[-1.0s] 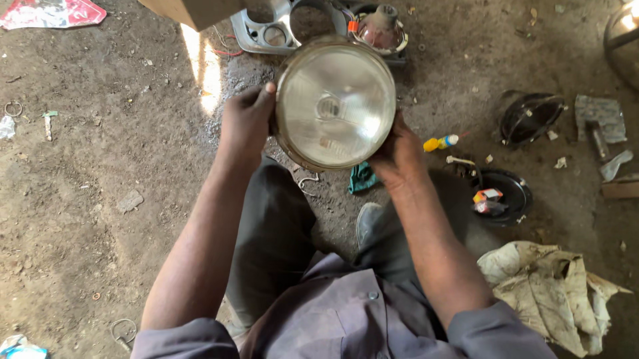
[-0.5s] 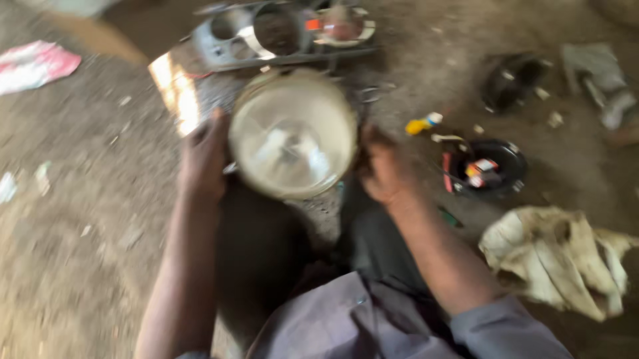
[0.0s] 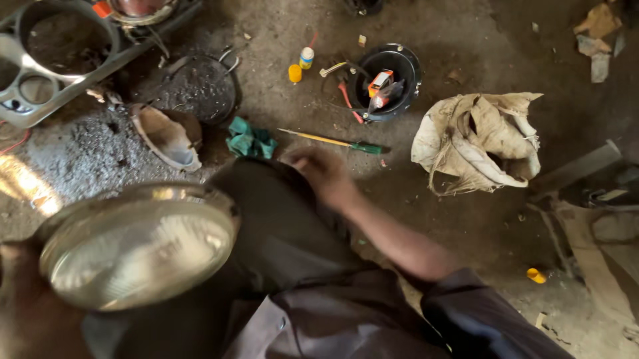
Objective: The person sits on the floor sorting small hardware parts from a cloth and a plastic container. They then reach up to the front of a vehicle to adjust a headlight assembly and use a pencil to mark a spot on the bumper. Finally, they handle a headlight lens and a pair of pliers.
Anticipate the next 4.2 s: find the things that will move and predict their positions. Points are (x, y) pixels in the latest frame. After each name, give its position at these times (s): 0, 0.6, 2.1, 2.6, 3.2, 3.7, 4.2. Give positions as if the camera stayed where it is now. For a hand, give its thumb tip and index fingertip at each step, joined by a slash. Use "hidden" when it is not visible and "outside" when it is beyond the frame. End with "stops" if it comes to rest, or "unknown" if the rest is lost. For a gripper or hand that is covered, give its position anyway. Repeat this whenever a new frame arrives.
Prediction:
round glass headlight: (140, 247) (136, 272) (146, 270) (147, 264) (146, 279) (138, 273) (144, 267)
red-handled pliers: (352, 104) (351, 91) (342, 174) (360, 200) (335, 180) (265, 168) (149, 209)
black headlight housing bowl holding a small box: (385, 83) (391, 68) (388, 101) stops
left hand: (53, 246)/(69, 245) (53, 265)/(71, 271) (20, 293)/(84, 273) (59, 293)/(83, 274) (71, 271)/(76, 253) (64, 244)/(81, 232) (68, 232)/(86, 226)
right hand: (301, 165)/(297, 158) (351, 109)/(347, 83) (366, 176)/(361, 173) (383, 218)/(359, 208) (349, 193)/(341, 179) (348, 146)/(297, 130) (273, 133)/(201, 140)

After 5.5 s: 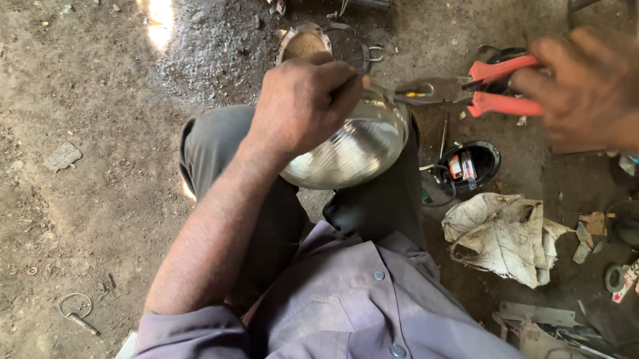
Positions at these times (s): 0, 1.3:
round glass headlight: (344, 135) (345, 162)
red-handled pliers: (471, 90) (448, 97)
left hand: (361, 82)/(346, 89) (357, 91)/(342, 108)
right hand: (536, 93)/(514, 89) (523, 103)/(514, 85)

